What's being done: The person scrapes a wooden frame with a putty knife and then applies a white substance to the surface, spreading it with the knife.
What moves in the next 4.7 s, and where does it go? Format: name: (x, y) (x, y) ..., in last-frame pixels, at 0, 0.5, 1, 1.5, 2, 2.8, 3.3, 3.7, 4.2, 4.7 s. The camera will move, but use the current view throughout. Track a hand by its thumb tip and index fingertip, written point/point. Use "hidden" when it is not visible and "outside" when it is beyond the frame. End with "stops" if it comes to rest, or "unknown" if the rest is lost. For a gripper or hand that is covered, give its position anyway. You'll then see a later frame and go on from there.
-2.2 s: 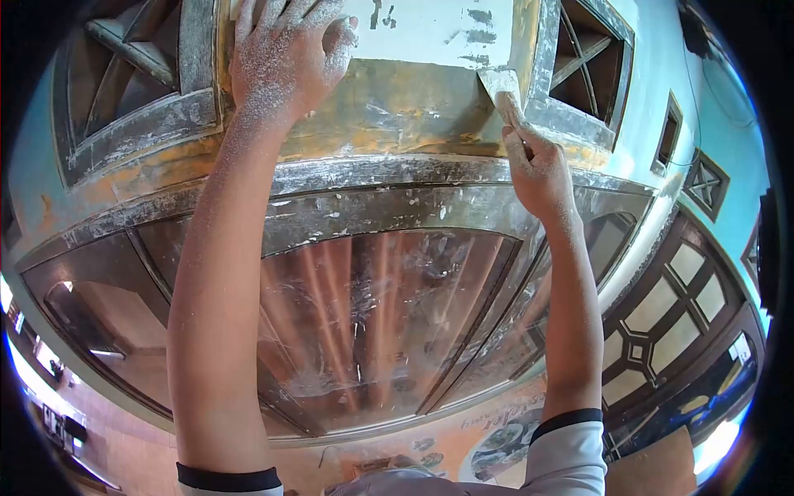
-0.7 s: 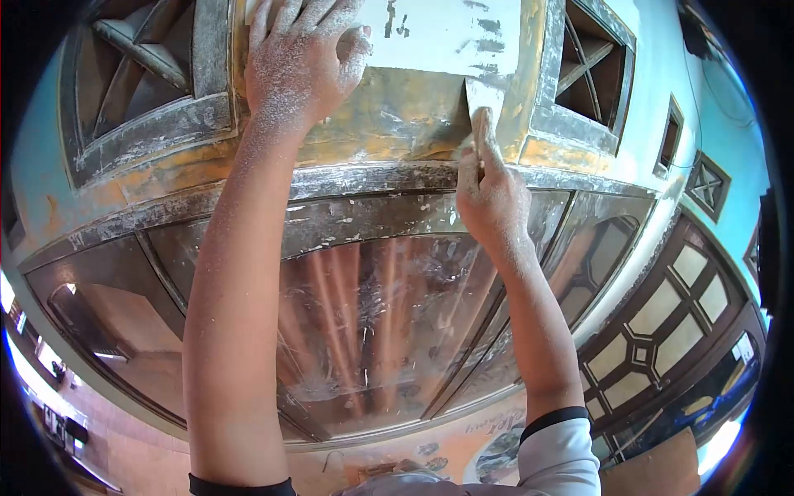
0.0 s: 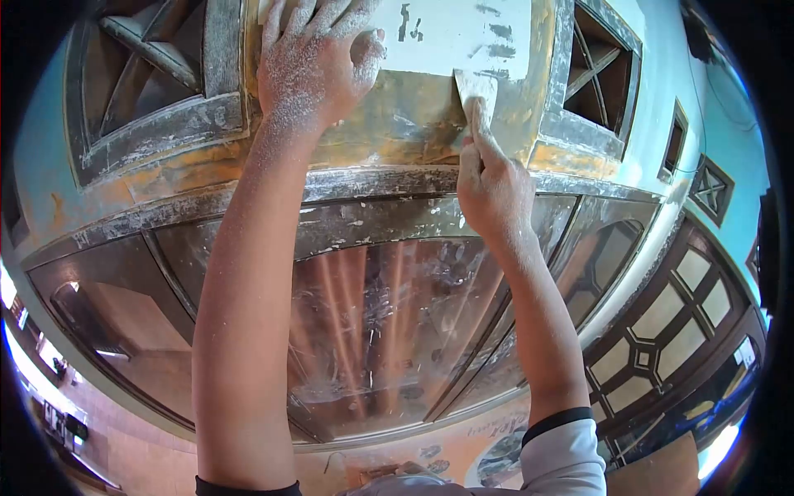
putty knife with yellow handle: (476, 105) (472, 94) (467, 93) (454, 109) (447, 91) (427, 95) (423, 103) (427, 85) (414, 105) (439, 93)
right hand: (470, 148)/(475, 104) (465, 140)/(470, 99) (458, 138)/(466, 96) (445, 149)/(451, 108) (439, 138)/(441, 106) (421, 134)/(426, 96) (416, 138)/(421, 105) (420, 131)/(423, 93) (413, 142)/(418, 100) (433, 137)/(439, 94)

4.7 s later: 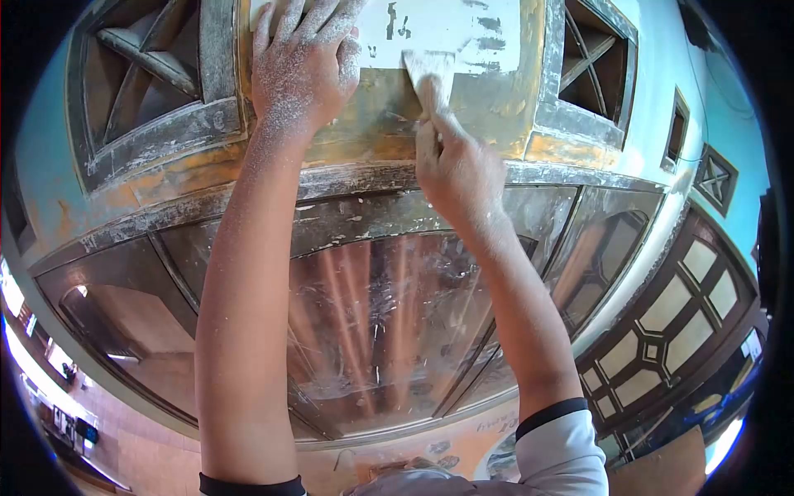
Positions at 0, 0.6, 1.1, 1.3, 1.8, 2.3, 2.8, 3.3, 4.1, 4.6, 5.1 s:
putty knife with yellow handle: (431, 88) (453, 40) (457, 43) (456, 26) (455, 3) (442, 31) (438, 49) (430, 18) outside outside (365, 43)
left hand: (340, 38)/outside (342, 37)/outside (342, 37)/outside (341, 37)/outside outside outside outside outside outside outside outside
right hand: (426, 131)/(431, 89) (449, 80)/(450, 58) (454, 73)/(454, 45) (454, 64)/(455, 40) (456, 42)/(452, 34) (445, 64)/(446, 41) (443, 79)/(440, 44) (439, 57)/(433, 22) (423, 26)/outside (395, 39)/(399, 21) (361, 78)/(374, 79)

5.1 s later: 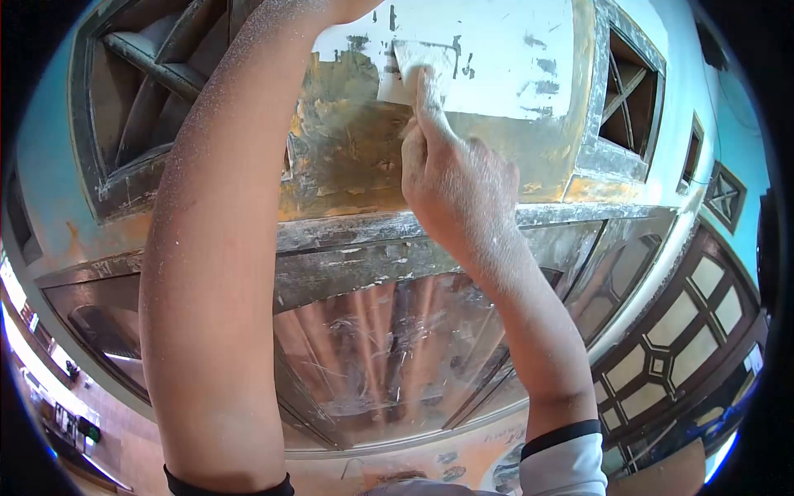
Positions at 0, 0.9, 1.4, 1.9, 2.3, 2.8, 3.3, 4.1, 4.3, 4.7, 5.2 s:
putty knife with yellow handle: (424, 78) (425, 105) (447, 151) (592, 71) (577, 64) (563, 29) (555, 43) (536, 35) (536, 6) outside hidden
right hand: (423, 121)/(430, 118) (419, 147)/(429, 130) (446, 203)/(455, 143) (602, 97)/(582, 75) (593, 68)/(586, 56) (571, 61)/(562, 40) (560, 79)/(548, 60) (540, 68)/(529, 47) (540, 42)/(528, 27) (534, 13)/outside outside

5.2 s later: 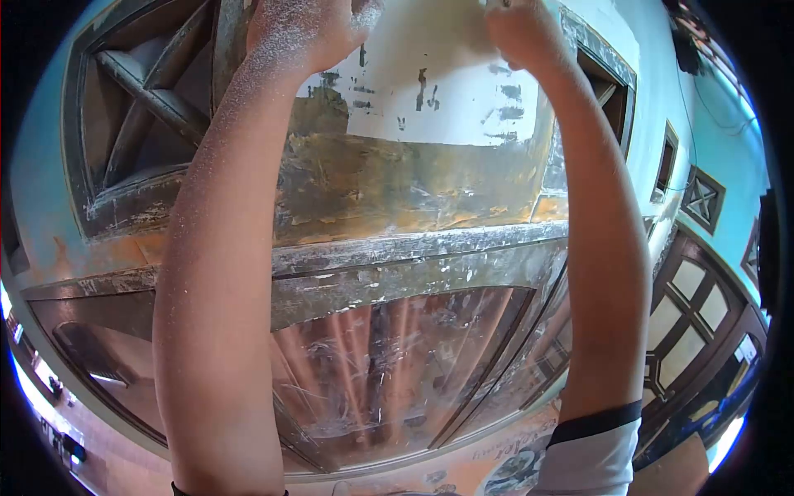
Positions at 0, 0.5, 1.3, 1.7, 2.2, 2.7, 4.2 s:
putty knife with yellow handle: hidden hidden (508, 12) (490, 34) (476, 75) (464, 151) (439, 164)
left hand: outside outside outside outside (367, 26)/outside (371, 63)/(381, 13) (370, 62)/(379, 15)
right hand: (496, 8)/outside (499, 8)/outside (503, 32)/(498, 33) (486, 56)/(480, 46) (465, 111)/(464, 95) (456, 189)/(463, 142) (426, 194)/(434, 161)

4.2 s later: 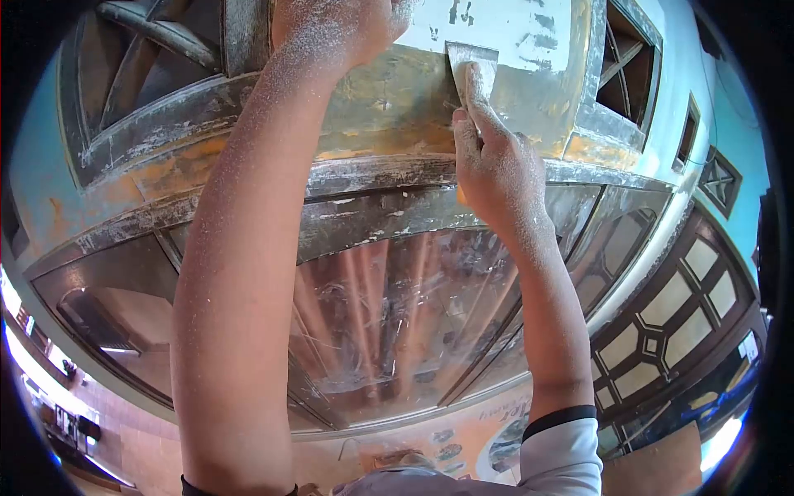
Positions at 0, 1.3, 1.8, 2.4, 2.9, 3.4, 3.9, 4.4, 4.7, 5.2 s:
putty knife with yellow handle: (473, 83) (471, 91) (474, 81) (483, 80) (500, 66) (512, 92) (549, 71) (569, 78) (570, 69) (569, 68)
right hand: (459, 112)/(465, 81) (461, 118)/(467, 80) (460, 117)/(469, 77) (471, 115)/(480, 75) (487, 101)/(494, 74) (507, 118)/(514, 78) (542, 100)/(544, 67) (563, 103)/(558, 78) (565, 98)/(562, 69) (567, 92)/(560, 71)

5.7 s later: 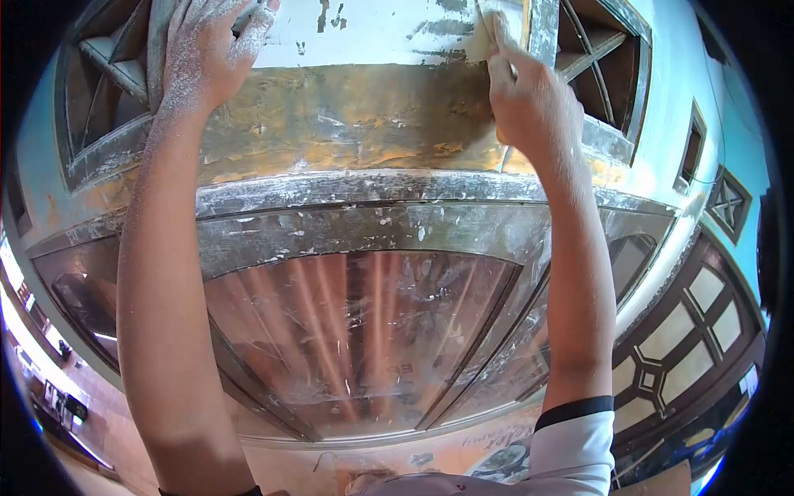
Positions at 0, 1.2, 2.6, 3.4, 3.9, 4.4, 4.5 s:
putty knife with yellow handle: (500, 27) (495, 50) (289, 140) (172, 48) (192, 31) (195, 38) (194, 37)
left hand: (258, 11)/outside (260, 16)/outside (286, 124)/(306, 113) (187, 65)/(192, 31) (190, 86)/(203, 25) (198, 85)/(206, 26) (196, 80)/(206, 20)
right hand: (498, 61)/(494, 52) (488, 89)/(487, 62) (287, 175)/(281, 126) outside outside outside outside

